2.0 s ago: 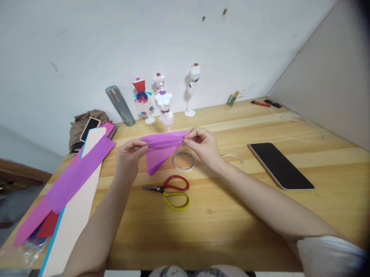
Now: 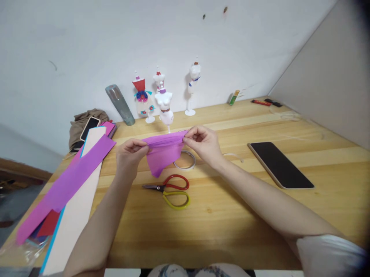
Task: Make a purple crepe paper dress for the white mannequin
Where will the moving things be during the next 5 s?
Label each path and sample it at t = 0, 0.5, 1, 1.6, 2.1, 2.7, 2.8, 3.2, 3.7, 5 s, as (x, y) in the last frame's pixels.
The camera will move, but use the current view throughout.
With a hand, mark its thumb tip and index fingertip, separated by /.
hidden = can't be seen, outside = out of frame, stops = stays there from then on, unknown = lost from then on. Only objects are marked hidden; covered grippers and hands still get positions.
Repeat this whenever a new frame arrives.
left hand: (150, 147)/(145, 146) (148, 145)/(150, 140) (147, 145)/(151, 145) (147, 145)/(148, 145) (150, 144)/(145, 145) (147, 145)/(144, 142) (148, 145)/(145, 142) (148, 145)/(146, 141) (145, 144)/(150, 141) (149, 148)/(149, 148)
right hand: (182, 139)/(186, 139) (183, 137)/(177, 134) (183, 138)/(178, 140) (182, 140)/(183, 142) (181, 139)/(184, 141) (182, 137)/(186, 139) (183, 137)/(186, 139) (183, 137)/(184, 137) (182, 137)/(177, 135) (181, 143)/(182, 144)

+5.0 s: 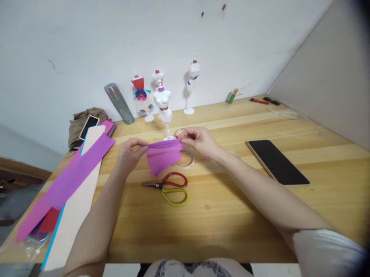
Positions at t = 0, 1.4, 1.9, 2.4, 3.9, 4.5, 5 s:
pleated purple crepe paper piece: (164, 155) (163, 152) (161, 146) (162, 147) stops
left hand: (148, 146)/(148, 146) (151, 145)/(147, 146) (148, 145)/(144, 142) (149, 144)/(146, 137) (150, 144)/(146, 142) (147, 143)/(149, 139) (146, 144)/(148, 143)
right hand: (180, 141)/(180, 142) (179, 139)/(182, 139) (180, 137)/(185, 137) (179, 137)/(182, 133) (178, 136)/(180, 134) (179, 136)/(177, 133) (180, 137)/(178, 138)

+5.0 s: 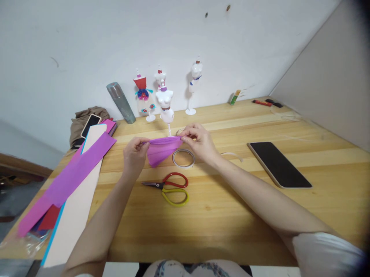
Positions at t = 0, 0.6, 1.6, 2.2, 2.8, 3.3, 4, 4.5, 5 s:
pleated purple crepe paper piece: (164, 149) (165, 149) (164, 150) (164, 151) (164, 151) (163, 151) (155, 152) (152, 163) (152, 158)
scissors with red and yellow handles: (168, 188) (168, 188) (168, 188) (168, 188) (168, 188) (168, 188) (168, 188) (165, 192) (162, 196)
left hand: (147, 143)/(150, 142) (148, 145)/(149, 145) (148, 145)/(149, 146) (150, 146)/(149, 146) (150, 146)/(149, 146) (149, 146)/(148, 146) (138, 145)/(137, 144) (136, 147)/(136, 147) (135, 145)/(135, 146)

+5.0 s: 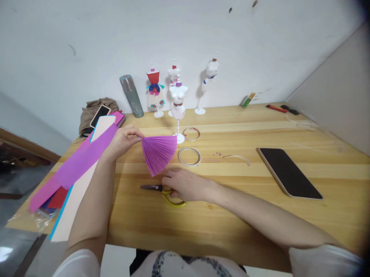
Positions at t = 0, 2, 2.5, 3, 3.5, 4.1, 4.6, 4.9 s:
pleated purple crepe paper piece: (159, 152) (156, 143) (155, 157) (155, 167) (165, 172) (175, 166) (177, 160) (168, 149)
left hand: (143, 138)/(144, 138) (139, 132)/(140, 133) (141, 136)/(142, 137) (147, 145)/(148, 146) (157, 148)/(158, 155) (161, 147)/(162, 151) (167, 153)/(169, 157) (153, 141)/(152, 141)
right hand: (170, 193)/(166, 189) (173, 176)/(171, 180) (174, 169)/(175, 172) (177, 174)/(177, 174) (190, 157)/(199, 160) (184, 142)/(180, 142) (170, 164)/(168, 154) (195, 134)/(194, 119)

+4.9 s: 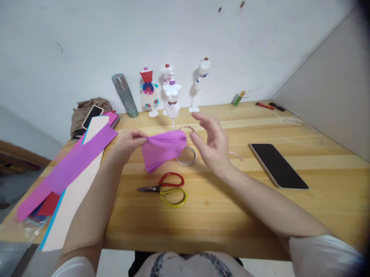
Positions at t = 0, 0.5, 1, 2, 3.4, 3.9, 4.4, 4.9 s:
pleated purple crepe paper piece: (163, 148) (131, 120) (134, 141) (132, 144) (147, 158) (160, 164) (168, 158) (177, 147)
left hand: (148, 141)/(147, 141) (134, 136)/(130, 135) (140, 157)/(135, 158) (143, 157)/(139, 160) (160, 169)/(159, 167) (177, 183)/(179, 182) (177, 169)/(165, 149) (170, 134)/(168, 133)
right hand: (189, 133)/(188, 118) (174, 146)/(172, 143) (159, 185)/(154, 186) (159, 181)/(156, 184) (165, 168)/(153, 162) (166, 159)/(160, 159) (168, 152)/(170, 155) (176, 131)/(177, 132)

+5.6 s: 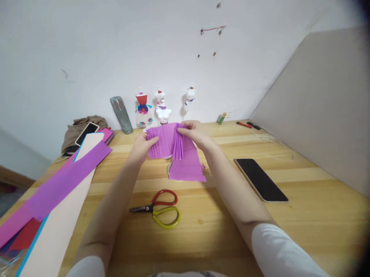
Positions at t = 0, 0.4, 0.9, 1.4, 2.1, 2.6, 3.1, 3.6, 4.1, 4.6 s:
pleated purple crepe paper piece: (175, 148) (175, 147) (176, 142) (176, 142) (174, 143) (173, 143) (173, 145) (172, 146) (173, 147) (173, 139)
left hand: (162, 138)/(160, 135) (159, 134)/(157, 131) (156, 129)/(154, 127) (159, 128)/(158, 126) (160, 127)/(160, 124) (155, 130)/(154, 128) (156, 130)/(156, 128) (158, 132)/(157, 130) (158, 132)/(158, 130) (155, 123)/(154, 121)
right hand: (177, 130)/(179, 132) (176, 129)/(179, 131) (178, 126)/(179, 127) (175, 126)/(176, 126) (171, 127)/(173, 127) (180, 131)/(180, 130) (175, 133)/(176, 130) (174, 130)/(177, 130) (174, 133)/(174, 134) (179, 121)/(176, 123)

